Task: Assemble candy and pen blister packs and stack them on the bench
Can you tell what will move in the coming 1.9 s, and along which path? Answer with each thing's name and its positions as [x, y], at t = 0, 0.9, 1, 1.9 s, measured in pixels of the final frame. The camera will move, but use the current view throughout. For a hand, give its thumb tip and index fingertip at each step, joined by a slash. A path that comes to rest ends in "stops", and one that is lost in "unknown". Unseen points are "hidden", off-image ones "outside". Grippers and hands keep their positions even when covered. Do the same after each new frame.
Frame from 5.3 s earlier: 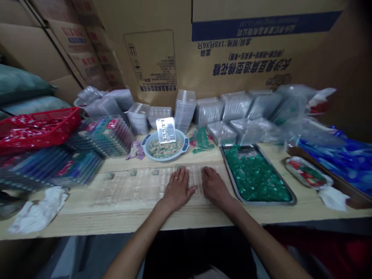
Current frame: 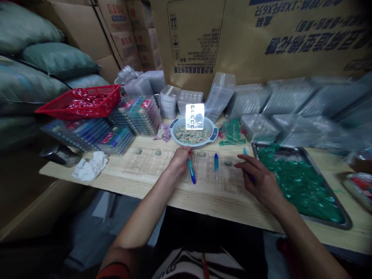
blue and teal pen: [191, 170] [195, 164] [197, 168] [190, 162]
blue and teal pen: [249, 169] [251, 168] [258, 169] [262, 182]
left hand: [192, 146]/[190, 149] [194, 178]/[197, 173] [196, 178]/[200, 171] [196, 174]/[196, 167]
right hand: [244, 171]/[234, 167] [253, 195]/[239, 190] [258, 195]/[243, 191] [287, 183]/[269, 171]

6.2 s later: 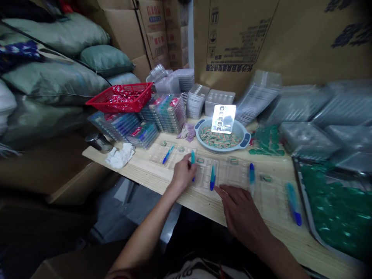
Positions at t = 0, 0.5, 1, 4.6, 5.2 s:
blue and teal pen: [193, 161] [192, 153] [188, 162] stops
red candy packet: hidden hidden hidden [106, 58] [226, 148]
left hand: [196, 165]/[194, 156] [195, 166]/[193, 156] [217, 197]/[220, 179] [111, 56]/[114, 67] [220, 144]/[223, 149]
right hand: [228, 203]/[215, 189] [243, 208]/[229, 199] [251, 208]/[242, 189] unknown

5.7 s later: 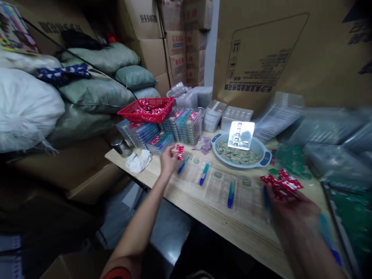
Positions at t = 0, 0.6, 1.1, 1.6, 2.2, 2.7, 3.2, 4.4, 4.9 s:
red candy packet: [180, 151] [175, 159] stops
red candy packet: hidden hidden [223, 164] [193, 169] stops
red candy packet: hidden hidden hidden hidden hidden [221, 163] hidden [215, 185] [215, 185]
red candy packet: hidden hidden hidden hidden hidden hidden [242, 181] [252, 194] [251, 197]
red candy packet: [282, 184] [246, 179] [227, 179] [235, 181] [235, 182] [239, 189] [251, 191] [289, 216] [292, 219]
left hand: [178, 154]/[179, 148] [177, 160]/[177, 157] [218, 158]/[219, 159] [190, 169]/[191, 170] [189, 167]/[189, 166] [223, 161]/[220, 162] [240, 183]/[239, 175] [252, 213]/[250, 202] [300, 263]/[309, 230]
right hand: [290, 192]/[286, 177] [251, 181]/[246, 172] [232, 175]/[227, 171] [237, 178]/[236, 175] [238, 178]/[237, 175] [244, 182]/[240, 178] [259, 186]/[256, 180] [310, 218]/[304, 210] outside

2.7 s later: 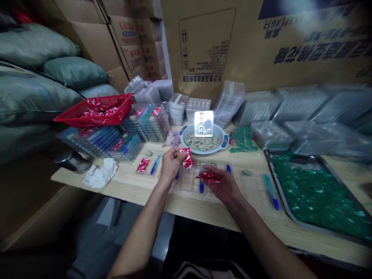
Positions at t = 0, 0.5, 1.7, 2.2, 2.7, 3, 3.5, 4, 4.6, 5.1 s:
red candy packet: [187, 158] hidden [187, 180] stops
red candy packet: hidden [206, 170] [218, 179] stops
red candy packet: [209, 177] [217, 176] [249, 188] stops
translucent green plastic stencil: [243, 139] [243, 139] [243, 139] [243, 139] [243, 139] [243, 139] [243, 139] [244, 134] [269, 149] [262, 182]
left hand: [188, 156]/[186, 157] [206, 173]/[204, 165] [220, 196]/[219, 187] [258, 225]/[260, 195] [261, 197]/[255, 177] [252, 190]/[249, 172] [208, 188]/[211, 181] [212, 197]/[217, 188] [233, 167]/[236, 155] [258, 183]/[245, 162]
right hand: [209, 171]/[206, 168] [221, 171]/[218, 166] [260, 186]/[256, 180] [311, 179]/[297, 174] [255, 192]/[252, 177] [257, 190]/[256, 173] [242, 151]/[239, 133] [247, 148]/[240, 135] [289, 143]/[275, 144] [285, 166]/[273, 160]

